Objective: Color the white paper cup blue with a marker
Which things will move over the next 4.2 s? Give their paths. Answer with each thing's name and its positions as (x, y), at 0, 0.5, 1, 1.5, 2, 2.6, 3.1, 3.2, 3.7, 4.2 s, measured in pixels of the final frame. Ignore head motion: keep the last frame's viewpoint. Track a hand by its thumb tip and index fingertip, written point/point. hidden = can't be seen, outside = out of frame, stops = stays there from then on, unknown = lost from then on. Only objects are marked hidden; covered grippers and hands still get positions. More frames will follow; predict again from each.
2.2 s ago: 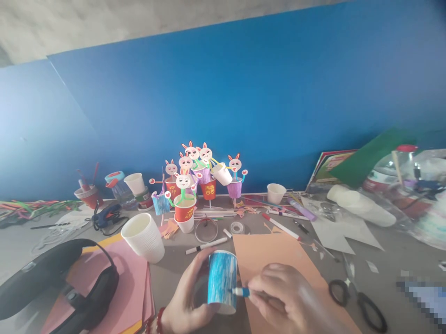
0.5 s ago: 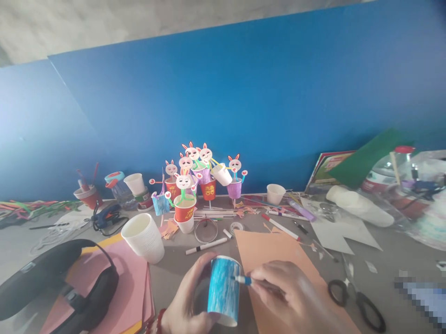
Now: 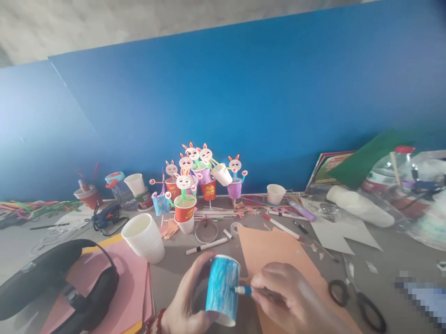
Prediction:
paper cup partly colored blue: (223, 289) (222, 288) (221, 290) (223, 290) (220, 287) (221, 288) (220, 285) (221, 287) (224, 284) (233, 293)
blue marker: (256, 291) (257, 289) (258, 273) (258, 273) (259, 276) (257, 286) (258, 272) (260, 268) (263, 274) (260, 280)
left hand: (213, 316)/(214, 257) (213, 315)/(214, 256) (213, 315)/(213, 257) (211, 317)/(214, 258) (210, 310)/(212, 254) (211, 314)/(213, 255) (211, 309)/(214, 253) (211, 308)/(213, 252) (210, 310)/(215, 253) (228, 322)/(226, 259)
right hand: (255, 285)/(263, 302) (256, 282)/(262, 297) (255, 272)/(259, 288) (256, 273)/(261, 288) (254, 271)/(263, 288) (255, 279)/(262, 295) (255, 271)/(260, 287) (256, 266)/(259, 281) (257, 260)/(253, 274) (251, 265)/(256, 285)

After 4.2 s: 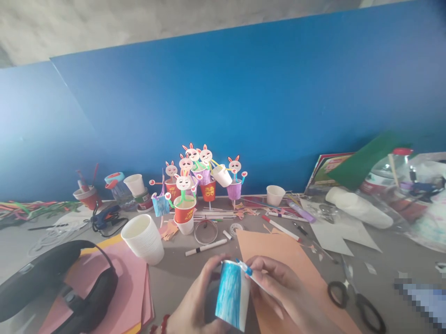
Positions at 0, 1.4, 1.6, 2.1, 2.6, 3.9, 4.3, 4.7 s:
paper cup partly colored blue: (233, 295) (227, 286) (227, 287) (223, 281) (224, 283) (223, 280) (223, 282) (226, 287)
blue marker: (259, 281) (257, 270) (257, 270) (253, 297) (258, 272) (254, 307) (257, 273) (257, 271)
left hand: (228, 324)/(226, 260) (220, 312)/(217, 257) (221, 313)/(216, 257) (223, 306)/(212, 255) (224, 309)/(213, 255) (223, 308)/(213, 254) (223, 311)/(214, 255) (224, 314)/(216, 256)
right hand: (251, 267)/(255, 287) (255, 270)/(253, 280) (256, 270)/(253, 281) (254, 292)/(259, 310) (260, 275)/(253, 280) (256, 303)/(252, 317) (258, 273)/(249, 276) (259, 269)/(250, 273)

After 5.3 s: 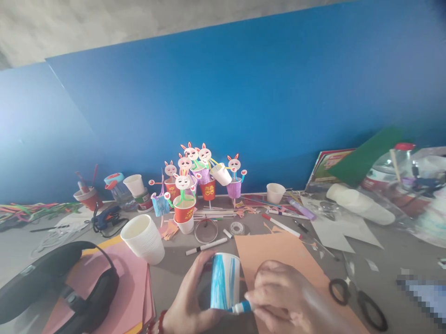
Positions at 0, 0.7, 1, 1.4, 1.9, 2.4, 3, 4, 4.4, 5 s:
paper cup partly colored blue: (225, 282) (225, 283) (226, 285) (225, 283) (225, 286) (226, 291) (228, 295) (229, 296) (229, 296) (225, 289)
blue marker: (255, 305) (257, 276) (257, 282) (256, 290) (256, 283) (257, 271) (256, 285) (257, 280) (257, 274) (256, 309)
left hand: (223, 308)/(216, 255) (226, 312)/(214, 255) (227, 315)/(217, 257) (225, 309)/(217, 255) (221, 315)/(217, 258) (219, 314)/(218, 259) (221, 324)/(218, 263) (223, 327)/(222, 265) (226, 328)/(226, 265) (227, 313)/(220, 259)
right hand: (257, 301)/(250, 313) (258, 274)/(253, 284) (258, 276)/(250, 283) (258, 282)/(250, 290) (258, 278)/(251, 287) (258, 273)/(252, 281) (257, 277)/(252, 288) (258, 273)/(257, 288) (258, 274)/(259, 288) (256, 298)/(257, 318)

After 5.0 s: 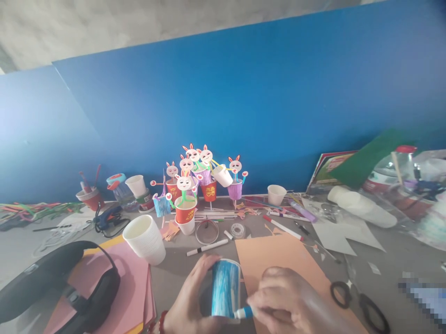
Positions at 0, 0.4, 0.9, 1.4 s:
blue marker: (256, 310) (257, 307) (256, 288) (258, 313)
right hand: (256, 299)/(258, 319) (257, 294)/(260, 314) (259, 290)/(259, 306) (259, 304)/(261, 321)

